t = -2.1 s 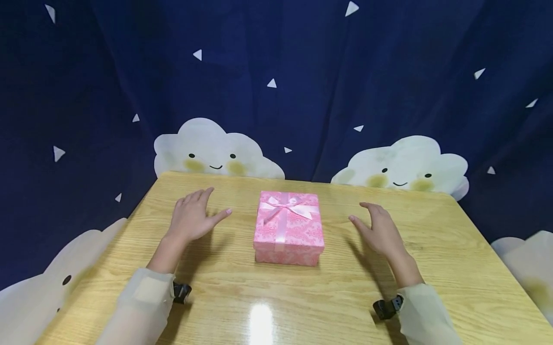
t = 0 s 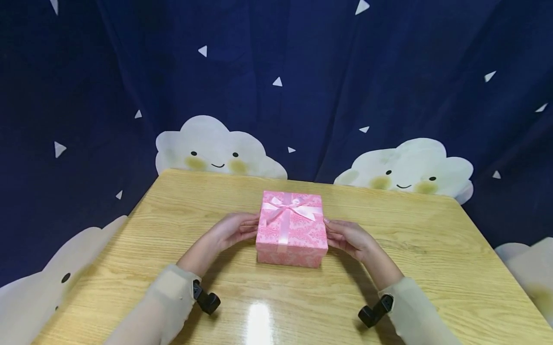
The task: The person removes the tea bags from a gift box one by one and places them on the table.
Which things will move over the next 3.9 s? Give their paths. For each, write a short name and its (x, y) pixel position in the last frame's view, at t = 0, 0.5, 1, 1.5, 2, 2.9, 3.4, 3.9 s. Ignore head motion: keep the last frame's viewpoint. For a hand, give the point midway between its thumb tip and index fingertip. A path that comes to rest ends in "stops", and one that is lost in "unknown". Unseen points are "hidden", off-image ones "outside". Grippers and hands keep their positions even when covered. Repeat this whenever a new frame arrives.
pink gift box lid with bow: (291, 219) (291, 219) (292, 218) (292, 217) (292, 215) (293, 211) (292, 205) (283, 201)
left hand: (262, 217) (263, 217) (263, 216) (264, 215) (264, 213) (264, 207) (261, 201) (251, 198)
right hand: (324, 223) (325, 223) (324, 222) (325, 221) (326, 218) (328, 213) (326, 210) (322, 207)

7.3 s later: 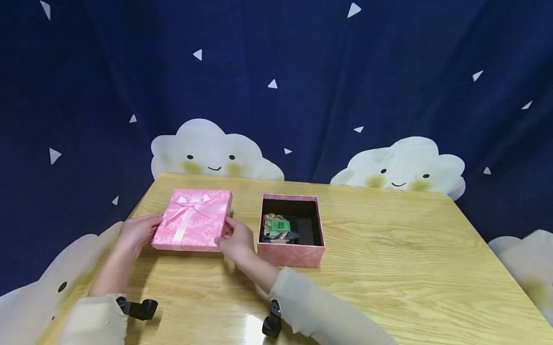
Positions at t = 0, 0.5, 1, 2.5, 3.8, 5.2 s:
right hand: (222, 227) (224, 234) (226, 234) (216, 230) (278, 215) (291, 217)

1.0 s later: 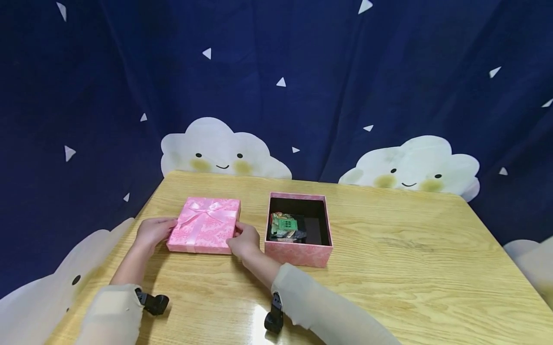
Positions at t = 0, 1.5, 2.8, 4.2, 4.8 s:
right hand: (233, 232) (224, 228) (286, 214) (298, 216) (299, 207)

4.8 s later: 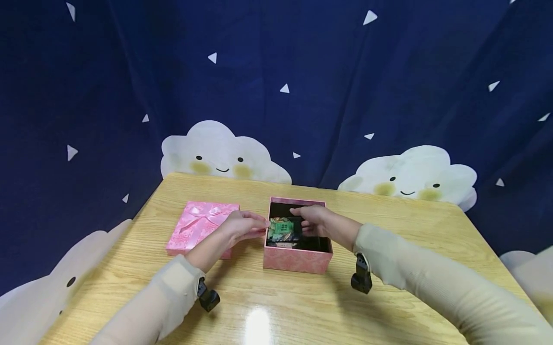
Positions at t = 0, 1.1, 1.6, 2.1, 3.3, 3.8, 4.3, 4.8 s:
green and black tea bag: (284, 229) (279, 227) (278, 226) hidden (288, 224) (300, 220) (310, 216) (323, 213)
right hand: (299, 213) (291, 210) (286, 216) unknown

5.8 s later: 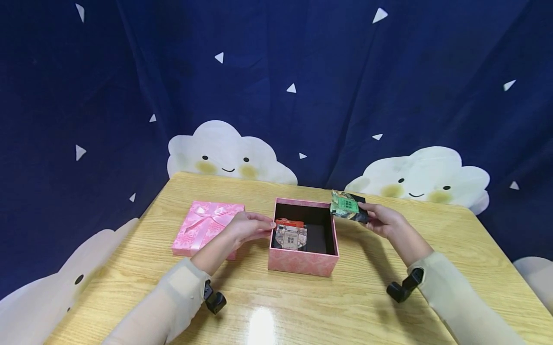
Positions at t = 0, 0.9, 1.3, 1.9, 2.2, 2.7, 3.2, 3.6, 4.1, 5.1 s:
right hand: (360, 205) (360, 206) (357, 206) (352, 207) (357, 210) (358, 211) (356, 211) (352, 208) (344, 204) (320, 201)

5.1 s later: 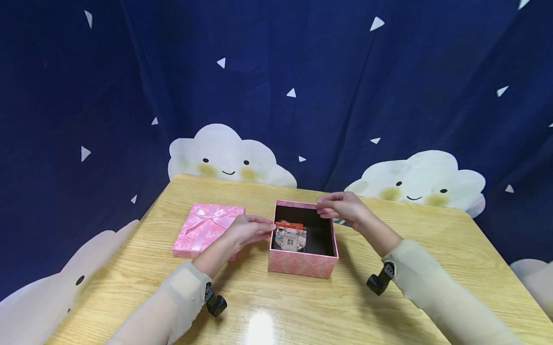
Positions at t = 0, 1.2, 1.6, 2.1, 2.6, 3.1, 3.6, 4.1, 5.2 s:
beige and black tea bag: (289, 241) (289, 241) (289, 241) (287, 242) (288, 241) (293, 234) (299, 226) (307, 218) (339, 208)
right hand: (320, 203) (296, 225) (296, 227) (295, 230) (294, 231) (300, 221) (309, 209) (320, 205) (356, 203)

